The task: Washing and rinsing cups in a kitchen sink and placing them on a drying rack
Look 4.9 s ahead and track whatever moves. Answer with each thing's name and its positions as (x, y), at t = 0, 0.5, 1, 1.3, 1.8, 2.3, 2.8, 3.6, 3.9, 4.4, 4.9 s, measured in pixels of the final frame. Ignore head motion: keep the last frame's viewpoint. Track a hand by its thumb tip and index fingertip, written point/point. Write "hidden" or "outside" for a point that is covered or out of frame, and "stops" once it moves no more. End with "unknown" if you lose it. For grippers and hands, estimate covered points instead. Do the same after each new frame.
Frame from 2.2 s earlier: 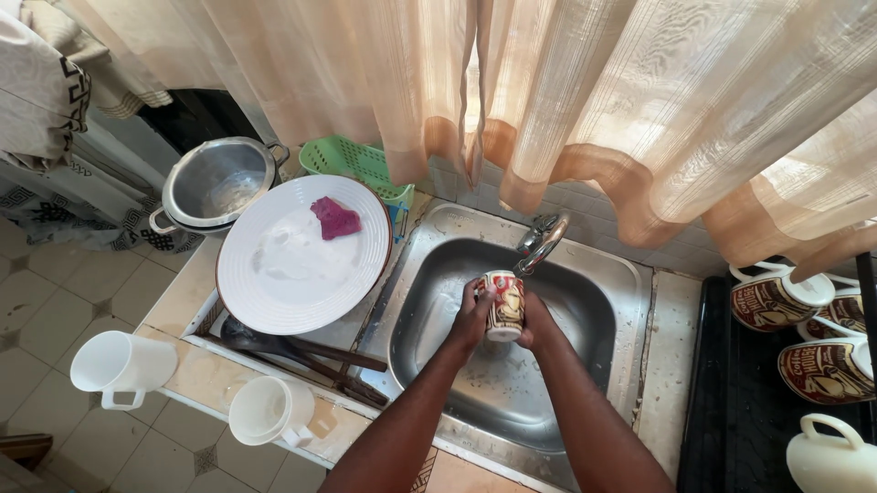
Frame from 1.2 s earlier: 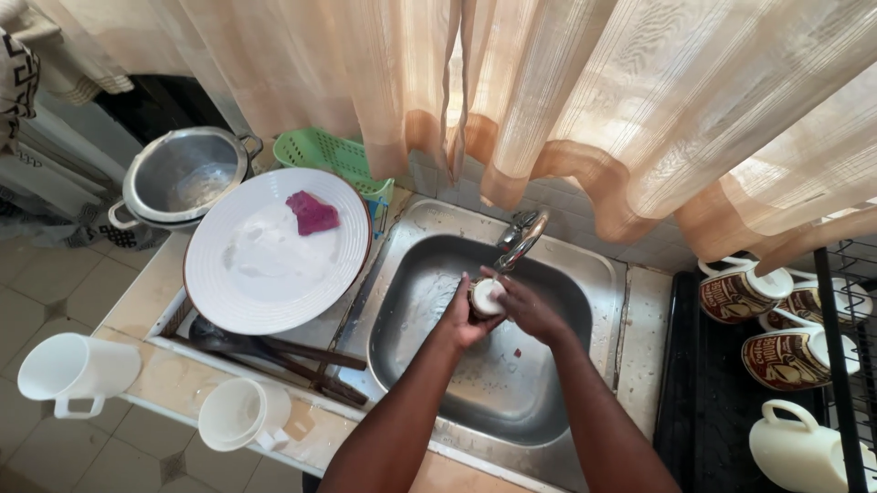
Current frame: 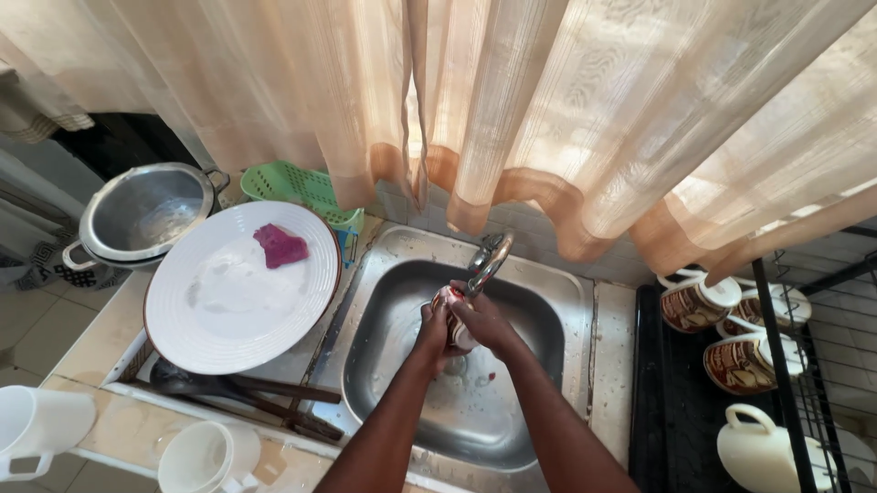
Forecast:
left hand: (443, 290)/(443, 306) (438, 296)/(456, 300) (434, 294)/(460, 296) (434, 296)/(432, 306) (439, 298)/(441, 290) (445, 285)/(444, 285) (441, 286)/(450, 292) (437, 296)/(454, 302) (446, 295)/(477, 298) (442, 284)/(454, 294) (434, 296)/(458, 303)
right hand: (448, 300)/(448, 282) (448, 281)/(455, 301) (456, 273)/(456, 284) (453, 277)/(459, 290) (449, 282)/(463, 283) (462, 289)/(462, 272) (475, 293)/(467, 289) (444, 304)/(459, 304) (460, 296)/(472, 308) (458, 296)/(462, 289) (433, 300)/(458, 302)

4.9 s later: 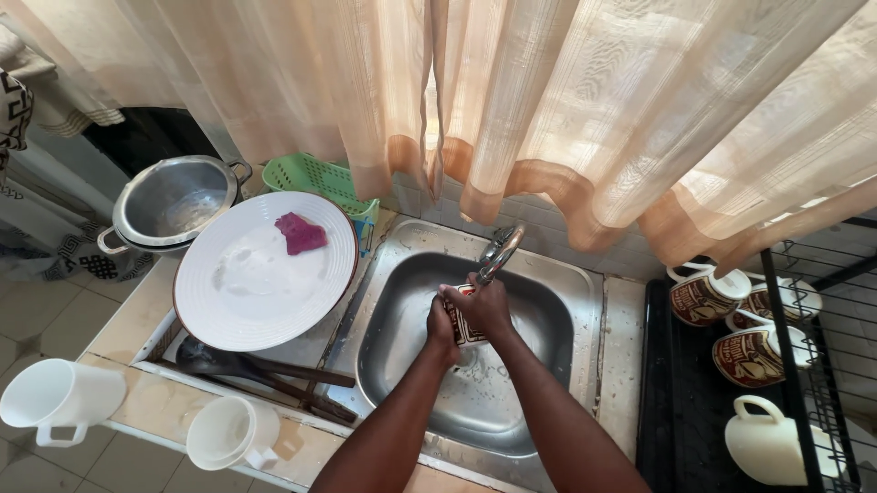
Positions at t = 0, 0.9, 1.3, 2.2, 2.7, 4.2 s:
brown patterned coffee mug: (462, 316) (459, 296) (486, 314) (469, 318) (465, 320) (468, 311)
left hand: (445, 287)/(468, 295) (459, 287)/(443, 294) (478, 293)/(468, 281) (412, 282)/(426, 282) (447, 273)/(445, 273) (462, 308)/(487, 311)
right hand: (444, 291)/(468, 294) (463, 278)/(482, 276) (482, 292)/(481, 302) (453, 333)/(480, 294) (456, 337)/(474, 294) (465, 324)/(462, 278)

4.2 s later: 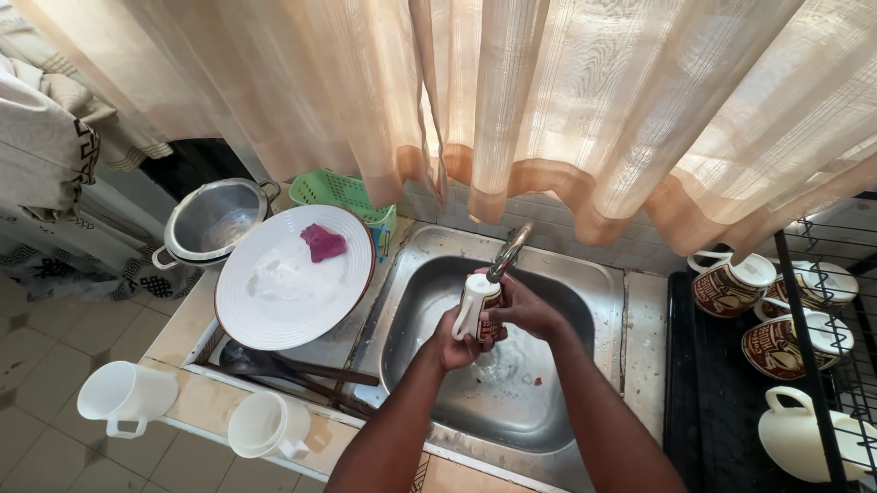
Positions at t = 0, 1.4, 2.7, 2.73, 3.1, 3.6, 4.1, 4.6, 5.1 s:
brown patterned coffee mug: (481, 307) (730, 355) (726, 329) stops
brown patterned coffee mug: (792, 346) (792, 346) (823, 338) stops
cream mug: (806, 438) (806, 438) (806, 438) (806, 438) (806, 438) (806, 438) (783, 415) (782, 404) (783, 389)
left hand: (476, 304)/(500, 307) (480, 317)/(489, 325) (485, 318)/(492, 326) (485, 318)/(492, 326) (487, 319)/(493, 327) (487, 319)/(493, 328) (488, 320)/(493, 326) (492, 327)/(496, 332) (495, 326)/(498, 333)
right hand: (477, 318)/(474, 275) (703, 340)/(790, 349) (757, 319)/(831, 331) (765, 321)/(839, 332) (721, 327)/(824, 322) (731, 323)/(822, 324) (744, 411)/(845, 410) (766, 404)/(856, 428) (760, 386)/(849, 410)

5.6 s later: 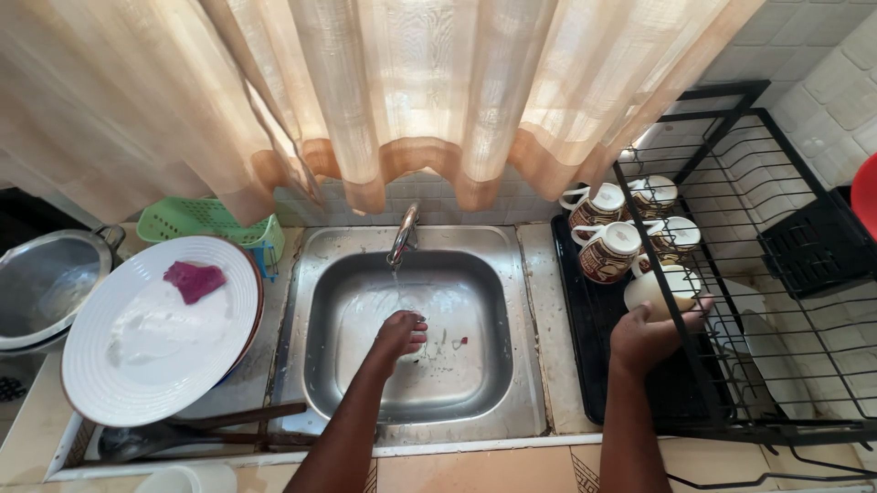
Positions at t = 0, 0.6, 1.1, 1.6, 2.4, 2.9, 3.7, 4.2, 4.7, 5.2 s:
white plastic cup with handle: hidden outside outside outside outside outside (383, 340) (386, 298) (389, 287) (394, 296)
left hand: (417, 316)/(419, 317) (388, 381)/(377, 357) outside outside outside outside (376, 358)/(374, 364) (347, 304)/(363, 308) (370, 295)/(362, 292) (392, 297)/(373, 285)
right hand: (651, 304)/(706, 298) (412, 343)/(403, 346) (394, 368)/(386, 363) (413, 358)/(407, 351) (419, 373)/(410, 362) (425, 377)/(415, 362) (415, 325)/(401, 297) (403, 281)/(402, 276) (416, 274)/(398, 289) (409, 297)/(393, 305)

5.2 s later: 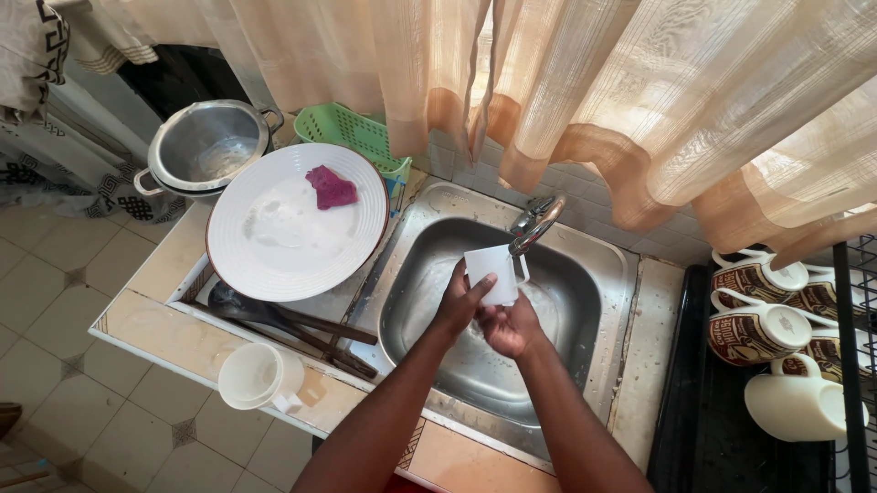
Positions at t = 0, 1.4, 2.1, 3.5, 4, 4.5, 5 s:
left hand: (491, 276)/(473, 255) (485, 273)/(479, 249) (495, 269)/(471, 263) (459, 258)/(466, 257) (467, 234)/(481, 253) (476, 247)/(481, 257) (475, 258)/(474, 263)
right hand: (502, 281)/(484, 282) (504, 260)/(497, 268) (512, 268)/(496, 276) (482, 265)/(484, 268) (491, 302)/(478, 297) (480, 308)/(472, 295) (477, 312)/(473, 299)

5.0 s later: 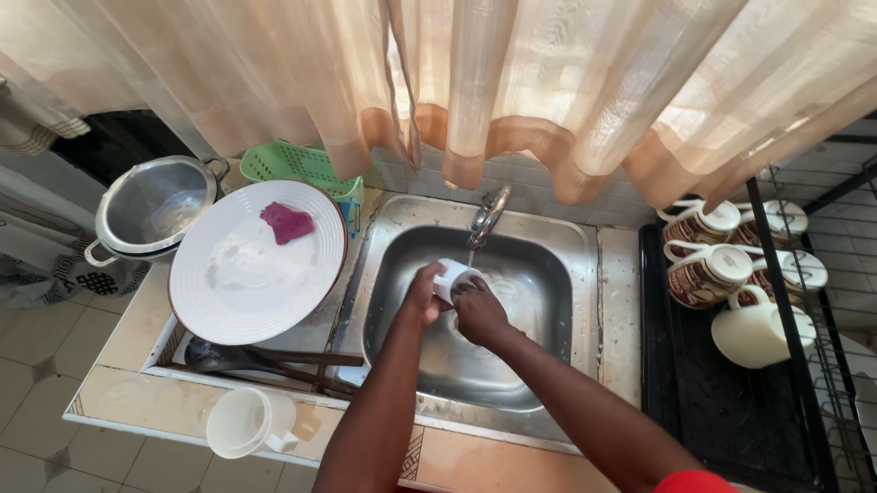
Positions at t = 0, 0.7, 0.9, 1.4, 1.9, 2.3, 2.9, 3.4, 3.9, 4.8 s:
white plastic cup with handle: (455, 281) (463, 273) (454, 276) (465, 281) (462, 275) (455, 320) (462, 292) (460, 268) (465, 303) (471, 270)
left hand: (448, 264)/(449, 268) (448, 261)/(449, 267) (446, 255)/(450, 261) (456, 261)/(459, 269) (450, 263)/(451, 265) (416, 272)/(421, 274) (420, 270)/(421, 273) (426, 265)/(425, 276) (454, 263)/(457, 266) (453, 252)/(469, 273)
right hand: (458, 315)/(453, 304) (451, 298)/(448, 292) (453, 303)/(453, 298) (460, 314)/(455, 302) (450, 300)/(457, 299) (456, 321)/(463, 313) (468, 314)/(468, 308) (466, 294)/(467, 295) (458, 293)/(448, 278) (468, 255)/(478, 249)

